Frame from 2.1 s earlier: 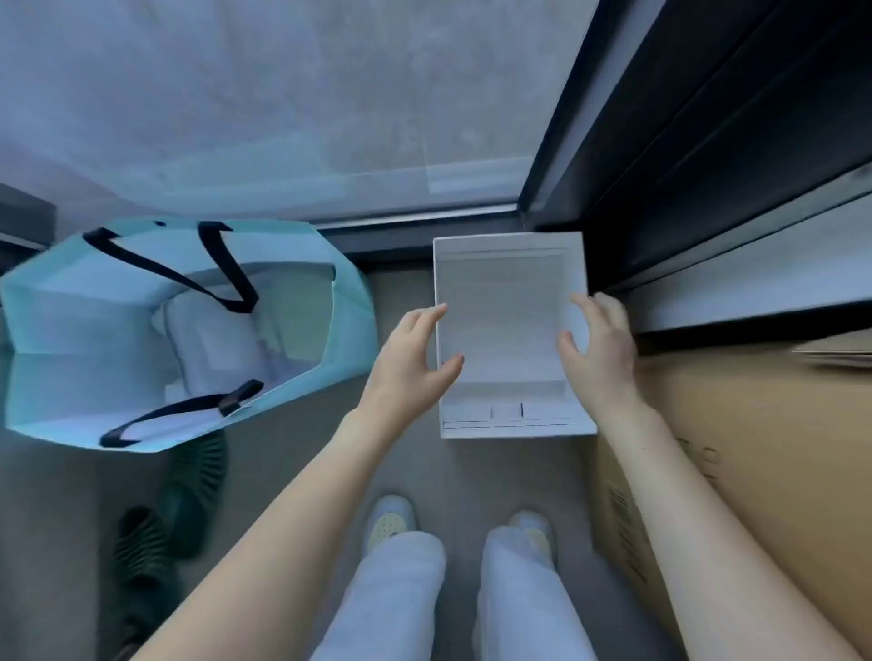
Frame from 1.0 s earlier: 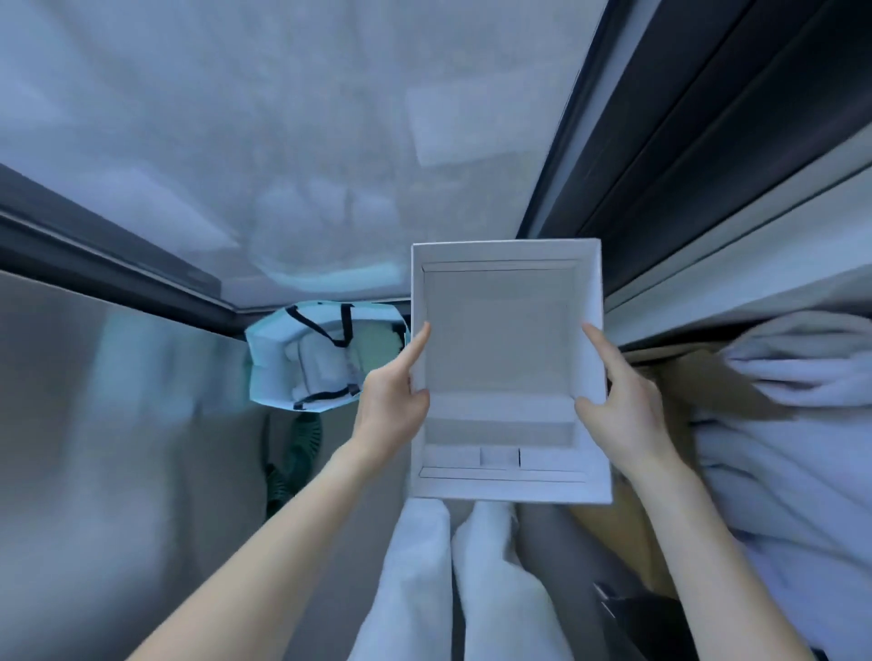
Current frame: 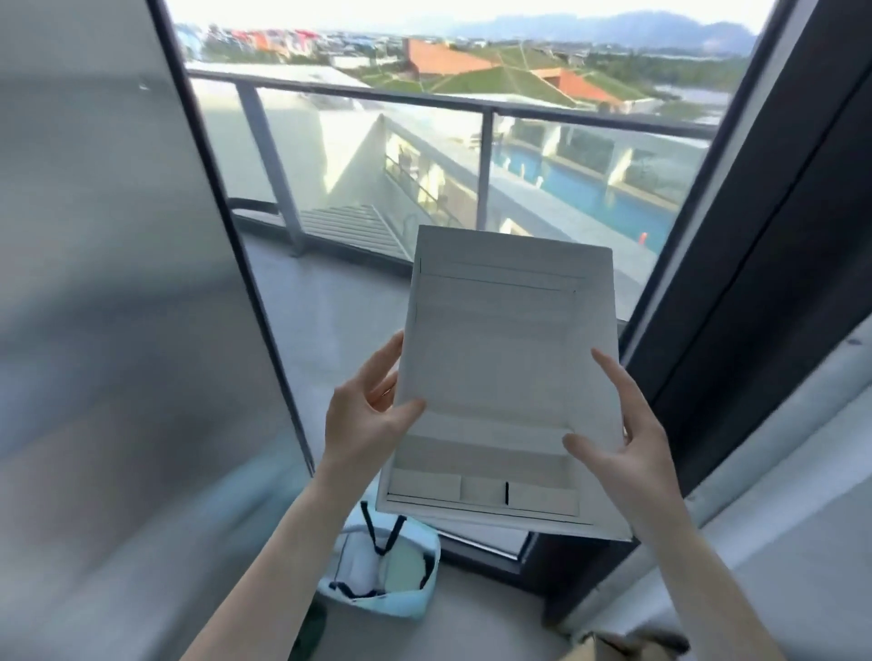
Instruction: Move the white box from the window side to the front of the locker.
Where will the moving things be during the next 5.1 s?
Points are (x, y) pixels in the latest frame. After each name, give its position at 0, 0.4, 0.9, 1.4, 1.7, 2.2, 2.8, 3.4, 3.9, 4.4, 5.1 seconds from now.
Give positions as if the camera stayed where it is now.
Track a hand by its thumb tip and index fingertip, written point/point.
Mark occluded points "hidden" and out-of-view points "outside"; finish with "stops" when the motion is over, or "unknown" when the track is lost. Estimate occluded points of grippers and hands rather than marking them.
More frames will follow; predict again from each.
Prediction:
white cardboard box: (507, 384) (389, 434) (195, 618) outside hidden hidden hidden hidden hidden hidden hidden
left hand: (423, 406)/(411, 330) (294, 484)/(277, 405) outside unknown
right hand: (567, 438)/(593, 349) (463, 471)/(454, 382) outside/(220, 573) outside unknown

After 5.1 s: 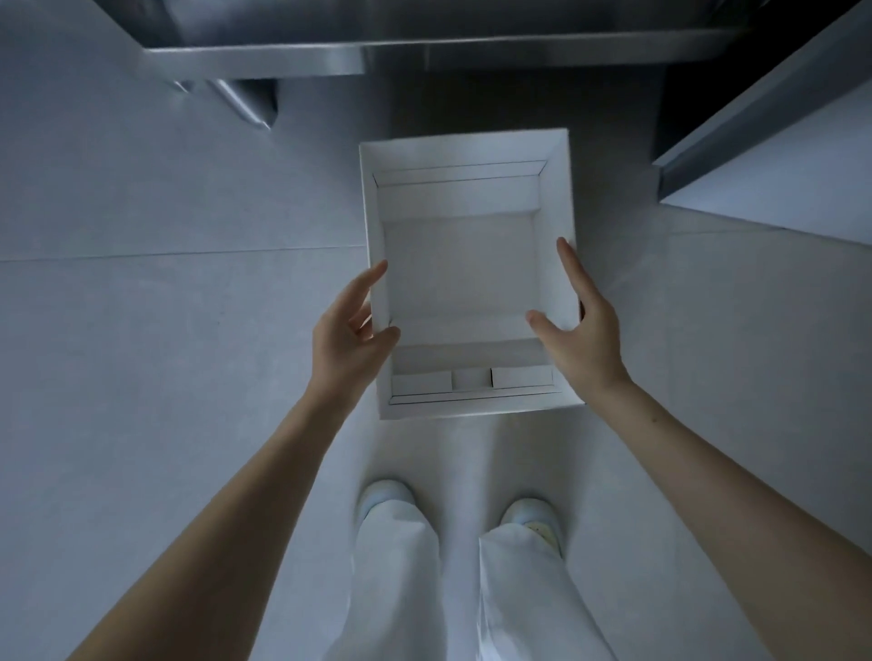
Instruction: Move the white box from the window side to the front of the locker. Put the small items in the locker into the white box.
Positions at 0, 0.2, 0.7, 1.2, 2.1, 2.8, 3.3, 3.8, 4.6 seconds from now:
left hand: (392, 340)/(389, 268) (409, 328)/(388, 266) unknown

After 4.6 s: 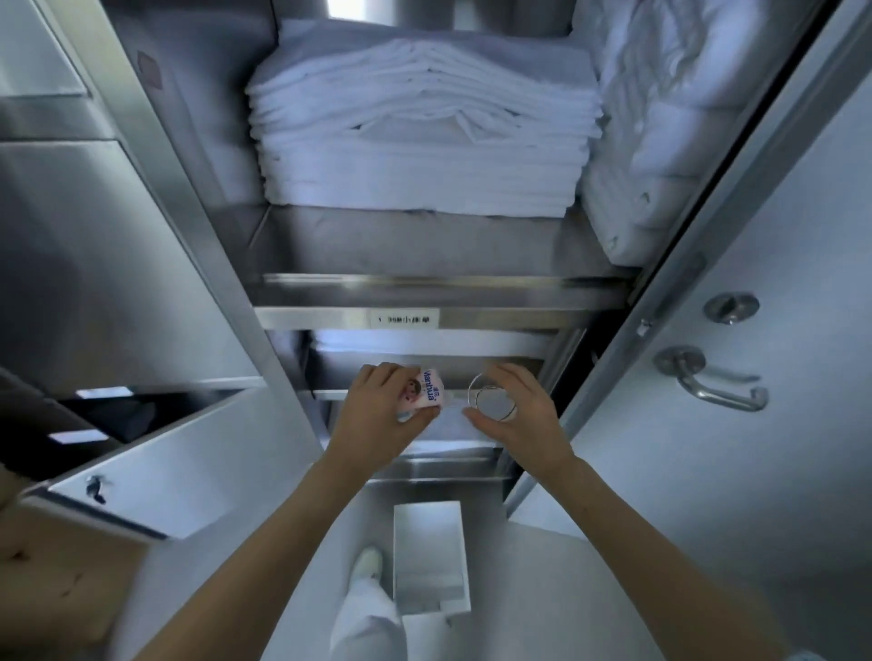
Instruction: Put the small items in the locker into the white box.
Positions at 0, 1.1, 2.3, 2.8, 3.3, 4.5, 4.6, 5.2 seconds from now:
small pink tissue pack: (420, 390) (405, 523) (433, 539) stops
silver bangles: (492, 397) (459, 521) (449, 530) (447, 529) (419, 537) (409, 528) (409, 528) hidden
left hand: (435, 410)/(414, 374) (415, 536)/(404, 513) (435, 551)/(432, 531) (429, 541)/(426, 520) (407, 543)/(398, 517) (389, 526)/(394, 510) (383, 530)/(387, 509) (406, 542)/(396, 494)
right hand: (466, 413)/(482, 376) (443, 530)/(455, 507) (440, 534)/(445, 518) (438, 534)/(442, 517) (409, 545)/(411, 526) (452, 518)/(455, 505) (454, 516)/(458, 500) (480, 503)/(492, 462)

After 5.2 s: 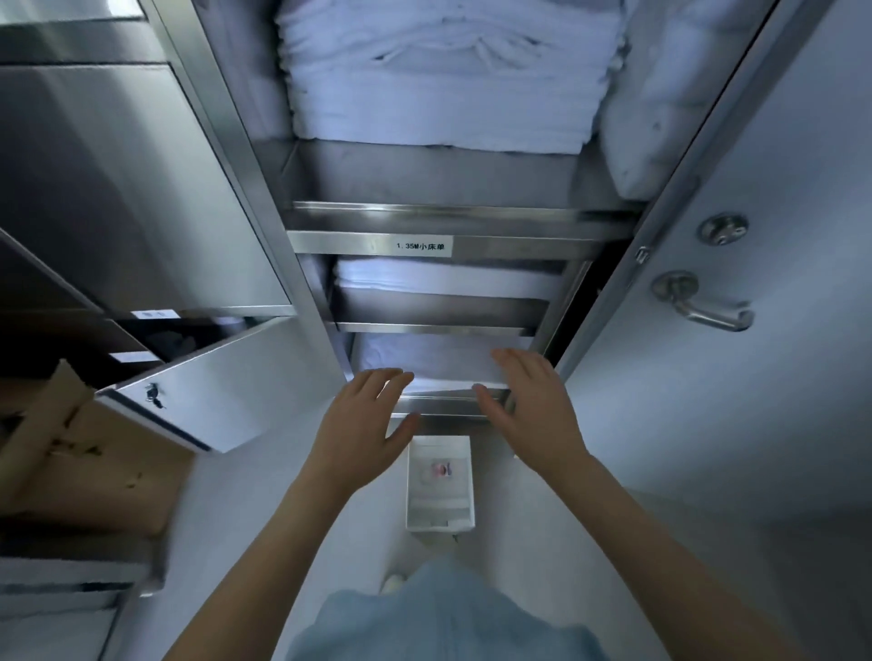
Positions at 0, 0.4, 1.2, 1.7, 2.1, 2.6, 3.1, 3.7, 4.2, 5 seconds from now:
cream thermos with blue lid: hidden hidden outside outside outside outside outside (423, 345) (418, 445) (432, 475)
white charger plug: hidden hidden outside outside outside outside outside (491, 336) (459, 435) (448, 470)
left hand: (416, 410)/(409, 380) (444, 335)/(433, 298) outside outside outside outside outside (437, 380)/(403, 313) (426, 464)/(406, 428) (440, 485)/(425, 463)
right hand: (478, 384)/(491, 358) (511, 325)/(515, 293) outside outside outside outside (578, 9)/outside (483, 346)/(498, 327) (461, 448)/(470, 438) (456, 481)/(461, 471)

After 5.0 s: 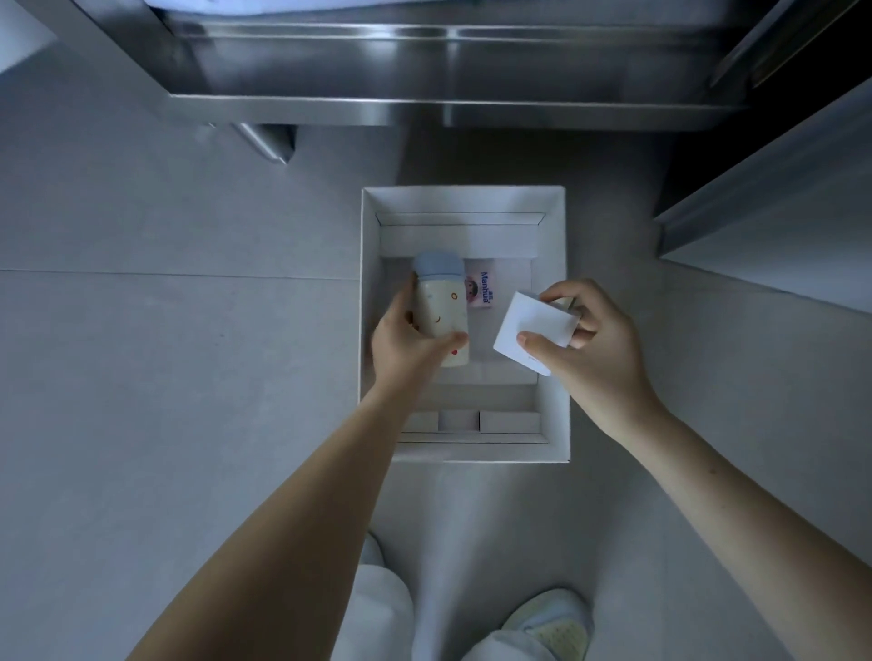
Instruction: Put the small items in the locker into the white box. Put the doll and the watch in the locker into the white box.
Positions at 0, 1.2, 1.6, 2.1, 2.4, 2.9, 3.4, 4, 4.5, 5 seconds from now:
cream thermos with blue lid: (440, 308) outside stops
white charger plug: (534, 333) (484, 337) (57, 520) stops
left hand: (464, 336)/(420, 273) (397, 378)/(357, 302) (398, 380)/(359, 302) (385, 392)/(363, 306) (358, 408)/(358, 309) unknown
right hand: (524, 338)/(543, 306) (471, 342)/(482, 316) (497, 339)/(498, 290) (532, 387)/(527, 305) (554, 428)/(558, 321) unknown

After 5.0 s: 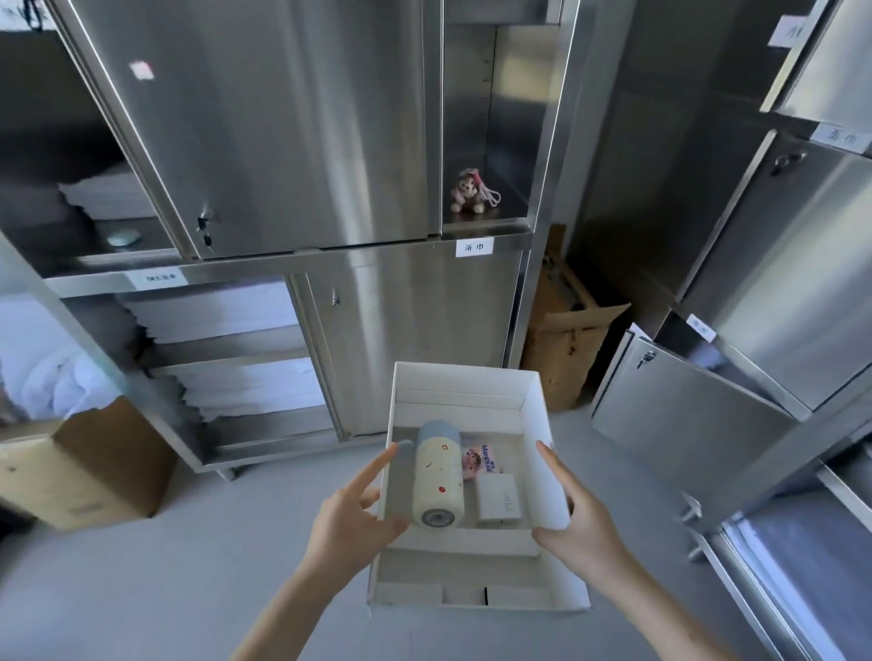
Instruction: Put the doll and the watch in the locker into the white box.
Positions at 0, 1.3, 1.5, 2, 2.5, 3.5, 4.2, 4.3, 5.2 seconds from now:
white cardboard box: (473, 485) (487, 394) (480, 423) (474, 468) (472, 473) (482, 390) (482, 390) (482, 390) hidden
left hand: (404, 517)/(402, 441) (459, 418)/(452, 388) (455, 444)/(449, 419) (454, 486)/(447, 466) (456, 491)/(450, 476) (481, 359)/(481, 359) (495, 229)/(490, 227) (496, 207)/(491, 203) (490, 136)/(490, 131)
right hand: (547, 534)/(536, 444) (523, 412)/(517, 377) (510, 437)/(505, 404) (496, 481)/(493, 454) (493, 489)/(493, 463) (503, 364)/(504, 350) (507, 233)/(506, 223) (507, 209)/(506, 199) (519, 92)/(514, 84)

